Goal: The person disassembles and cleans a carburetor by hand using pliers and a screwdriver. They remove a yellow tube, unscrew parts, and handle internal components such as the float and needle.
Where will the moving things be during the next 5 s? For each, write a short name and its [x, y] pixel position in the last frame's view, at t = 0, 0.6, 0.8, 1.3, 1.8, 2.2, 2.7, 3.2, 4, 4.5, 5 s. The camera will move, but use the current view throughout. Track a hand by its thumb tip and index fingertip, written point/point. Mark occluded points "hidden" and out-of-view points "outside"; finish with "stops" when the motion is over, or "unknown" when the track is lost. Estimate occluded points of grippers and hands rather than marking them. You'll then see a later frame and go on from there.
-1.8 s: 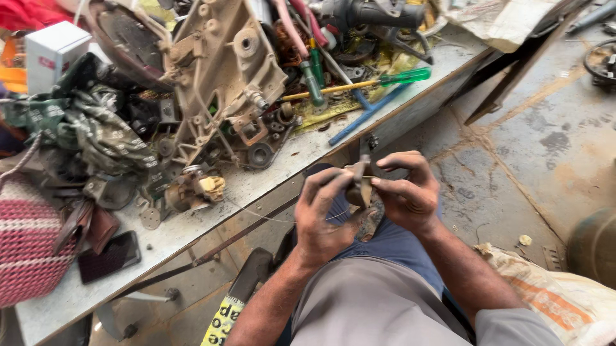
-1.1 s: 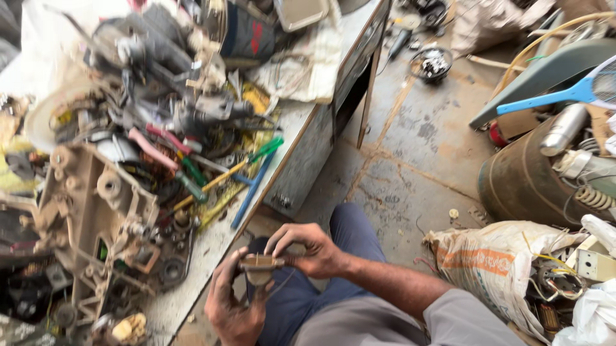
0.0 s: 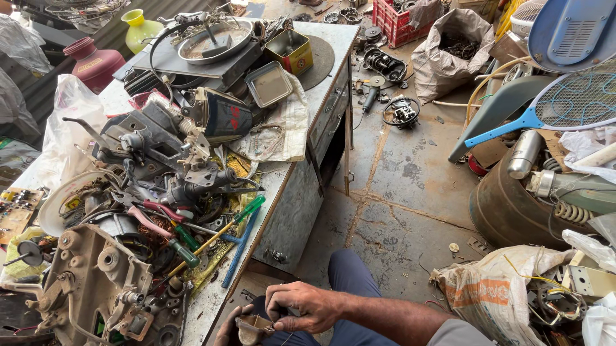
brown metal carburetor float bowl: [252, 330] [252, 334] [254, 336] [255, 337] [252, 338] [252, 335] [249, 337] [254, 337] [263, 322] [268, 319] [295, 177]
thin metal wire: [286, 339] [284, 342] [285, 343] [284, 344] [283, 345] [282, 345] outside [280, 345] outside outside outside
left hand: [238, 324]/[241, 302] [244, 328]/[241, 307] [231, 324]/[243, 309] [233, 326]/[246, 310] [240, 313]/[257, 314] [246, 328]/[242, 309] [248, 341]/[239, 315] [253, 340]/[232, 319] [255, 340]/[255, 330] [266, 333]/[264, 325] outside/[257, 340]
right hand: [276, 330]/[276, 320] [278, 331]/[271, 325] [279, 334]/[272, 327] [280, 335]/[275, 329] [280, 337]/[275, 331] [279, 335]/[275, 329] [282, 341]/[272, 327] [278, 336]/[272, 322] [281, 339]/[265, 295] [280, 325]/[263, 303] [297, 180]/[298, 169]

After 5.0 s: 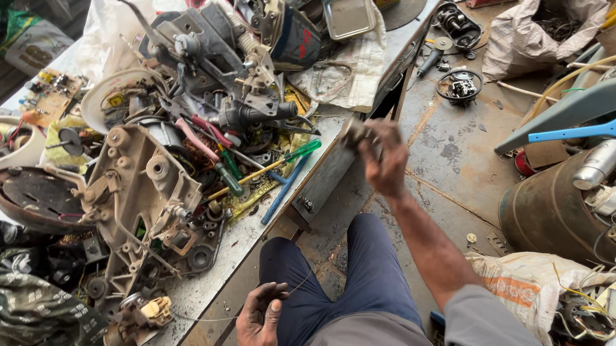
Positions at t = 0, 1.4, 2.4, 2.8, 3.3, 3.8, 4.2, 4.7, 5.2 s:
brown metal carburetor float bowl: [357, 137] [350, 186] [290, 285] [330, 220] [338, 215] [366, 202] [518, 121] [561, 89] [508, 144]
thin metal wire: [241, 316] [288, 290] [233, 320] [292, 289] [296, 287] [303, 276] [307, 273] [313, 270] [335, 281]
left hand: [278, 298]/[274, 286] [277, 307]/[271, 297] [278, 306]/[278, 305] [257, 302]/[257, 299] [289, 253]/[287, 243] [303, 257]/[302, 250] [305, 259]/[302, 248] [301, 259]/[302, 254] [319, 286]/[336, 279]
right hand: [358, 141]/[363, 130] [366, 181]/[352, 178] [311, 275]/[308, 265] [346, 222]/[339, 220] [359, 217]/[352, 213] [385, 197]/[375, 190] [535, 127]/[528, 123] [580, 92]/[566, 92] [517, 135]/[515, 141]

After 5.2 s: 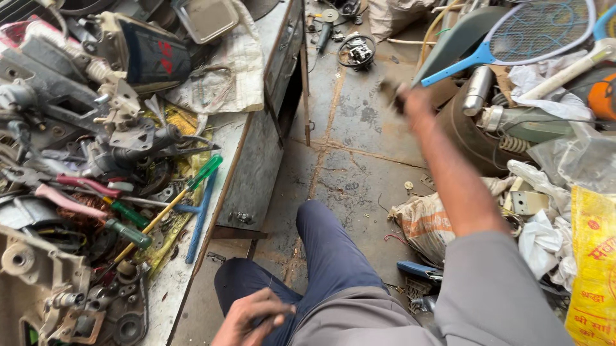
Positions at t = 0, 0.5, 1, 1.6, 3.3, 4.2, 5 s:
brown metal carburetor float bowl: [395, 94] [347, 184] [339, 205] [296, 232] hidden hidden hidden
thin metal wire: [271, 295] [296, 310] [279, 280] hidden outside outside outside
left hand: [264, 302]/[278, 288] [293, 75]/[290, 50] [274, 231]/[272, 216] [277, 296]/[261, 272] outside/[216, 344] outside outside
right hand: [399, 83]/[400, 89] [350, 173]/[349, 177] [343, 198]/[342, 202] [309, 220]/[303, 223] [93, 143]/[89, 126] [276, 214]/[270, 205] outside/[218, 341]

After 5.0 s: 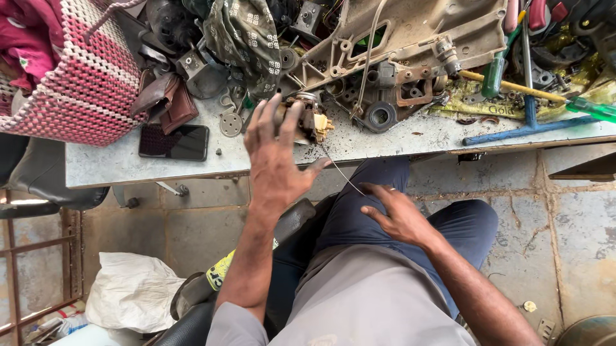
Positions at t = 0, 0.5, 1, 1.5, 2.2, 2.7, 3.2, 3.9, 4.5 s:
dirty carburetor body with yellow float: [308, 120] [313, 114] [317, 131] [312, 137] [322, 131] [321, 132] [319, 133] [337, 129] [337, 129]
green-handled screwdriver with yellow sleeve: [534, 93] [534, 93] [534, 93] [534, 93] [534, 93] [538, 88] [499, 143] [455, 207] [499, 227]
thin metal wire: [345, 178] [372, 171] [381, 180] [394, 161] [393, 159] [381, 156] [393, 162] [381, 168] [381, 168]
left hand: [329, 163]/[295, 106] [326, 142]/[310, 91] [338, 147]/[307, 108] [340, 157]/[299, 117] [342, 153]/[315, 112] [343, 149]/[315, 113] [342, 159]/[314, 122] [397, 235]/[400, 208] [399, 244]/[399, 227]
right hand: [363, 208]/[363, 186] [405, 195]/[403, 187] [427, 194]/[424, 182] [443, 174]/[442, 166] [491, 165]/[503, 152] [586, 117]/[583, 105] unknown

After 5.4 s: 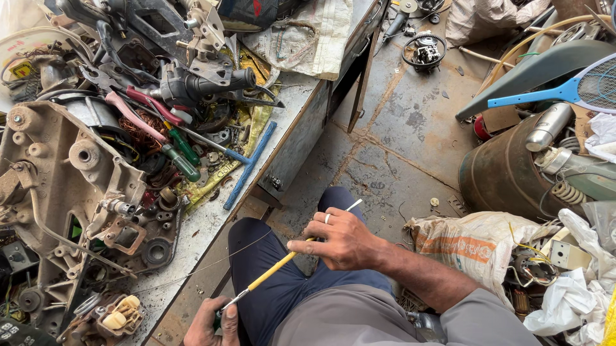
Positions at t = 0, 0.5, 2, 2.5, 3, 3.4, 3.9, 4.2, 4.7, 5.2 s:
green-handled screwdriver with yellow sleeve: [284, 261] [292, 268] [259, 280] [260, 281] [240, 260] [234, 262] stops
silver carburetor body: hidden hidden [289, 37] [304, 42] [320, 181] [321, 189] [321, 182] [320, 166] [325, 173] [323, 175]
left hand: [233, 301]/[228, 302] [259, 303]/[244, 294] [250, 323]/[250, 323] [252, 324]/[253, 325] [259, 300]/[263, 305] stops
right hand: [310, 240]/[288, 247] [315, 255]/[297, 250] [300, 42]/[299, 3] [306, 51]/[302, 34] [336, 193]/[330, 201] [331, 208]/[330, 216] [325, 200]/[327, 203] [333, 162]/[334, 151] [334, 156]/[336, 159] [330, 160]/[333, 163]

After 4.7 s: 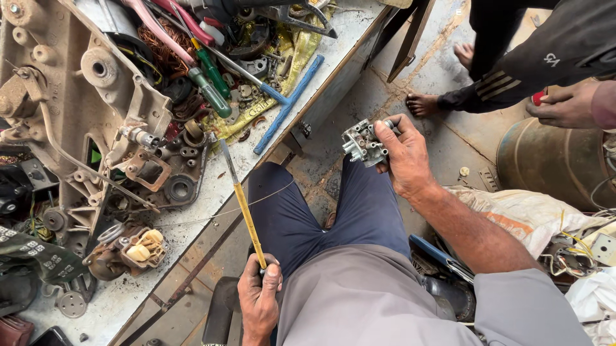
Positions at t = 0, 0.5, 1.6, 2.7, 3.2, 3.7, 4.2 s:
silver carburetor body: [367, 142] [365, 144] [367, 144] [362, 141] [374, 134] [385, 131] [388, 124]
right hand: [381, 124]/[381, 128] [376, 128]/[378, 132] [386, 124]/[376, 131] [383, 129]/[380, 128] [392, 127]/[377, 129] stops

